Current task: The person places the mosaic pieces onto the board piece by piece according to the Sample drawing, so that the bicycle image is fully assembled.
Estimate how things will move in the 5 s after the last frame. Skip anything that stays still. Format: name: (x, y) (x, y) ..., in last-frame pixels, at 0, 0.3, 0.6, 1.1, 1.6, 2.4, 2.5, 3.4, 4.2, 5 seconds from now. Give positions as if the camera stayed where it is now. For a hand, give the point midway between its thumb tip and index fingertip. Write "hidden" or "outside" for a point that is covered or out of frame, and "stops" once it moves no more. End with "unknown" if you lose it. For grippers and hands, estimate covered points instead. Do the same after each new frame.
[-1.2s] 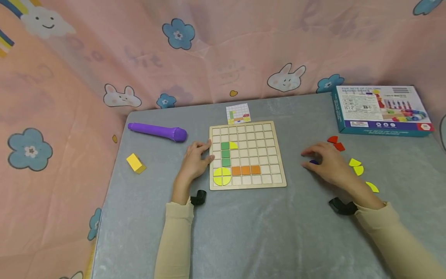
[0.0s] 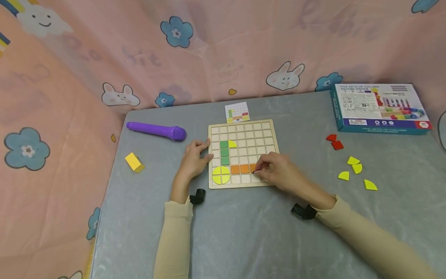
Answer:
blue semicircle piece: (255, 171) (245, 179) stops
yellow quarter-circle piece: (353, 160) (353, 160) (353, 160) (353, 160) (355, 161) (358, 161) (359, 161) (278, 159) (265, 167) (265, 167)
right hand: (262, 172) (252, 181) (251, 177) (266, 165) (318, 148) (357, 160) (358, 161) (281, 161) (275, 165) (336, 172)

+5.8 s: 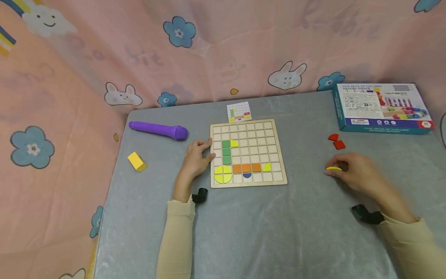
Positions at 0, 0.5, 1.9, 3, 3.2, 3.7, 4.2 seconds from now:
yellow quarter-circle piece: (334, 168) (291, 157) (275, 166) stops
yellow quarter-circle piece: (359, 171) (359, 171) hidden (364, 169) (348, 162) (303, 165) (272, 173)
right hand: (330, 170) (293, 159) (324, 156) (359, 166) (343, 164) (299, 167) (274, 175)

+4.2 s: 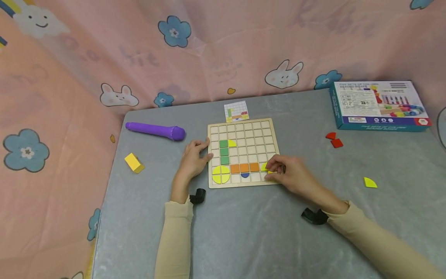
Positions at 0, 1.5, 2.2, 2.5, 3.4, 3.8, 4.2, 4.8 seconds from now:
yellow quarter-circle piece: (370, 183) (370, 183) (371, 182) (368, 178) (289, 173) (276, 174) stops
right hand: (272, 174) (316, 170) (370, 180) (368, 180) (294, 170) (282, 171) (282, 172) (309, 153)

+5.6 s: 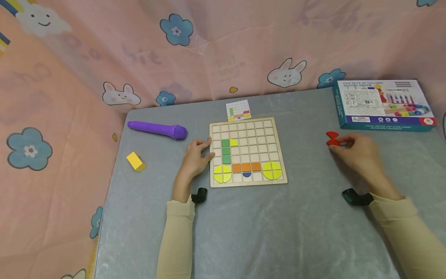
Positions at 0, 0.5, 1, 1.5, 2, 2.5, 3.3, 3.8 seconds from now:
red square piece: (333, 143) (289, 148) (274, 156) stops
red quarter-circle piece: (332, 134) (332, 134) (332, 134) (332, 134) (332, 134) (332, 135) (270, 151) (265, 157)
right hand: (339, 146) (294, 150) (279, 156) (299, 145) (332, 136) (336, 136) (275, 152) (270, 157)

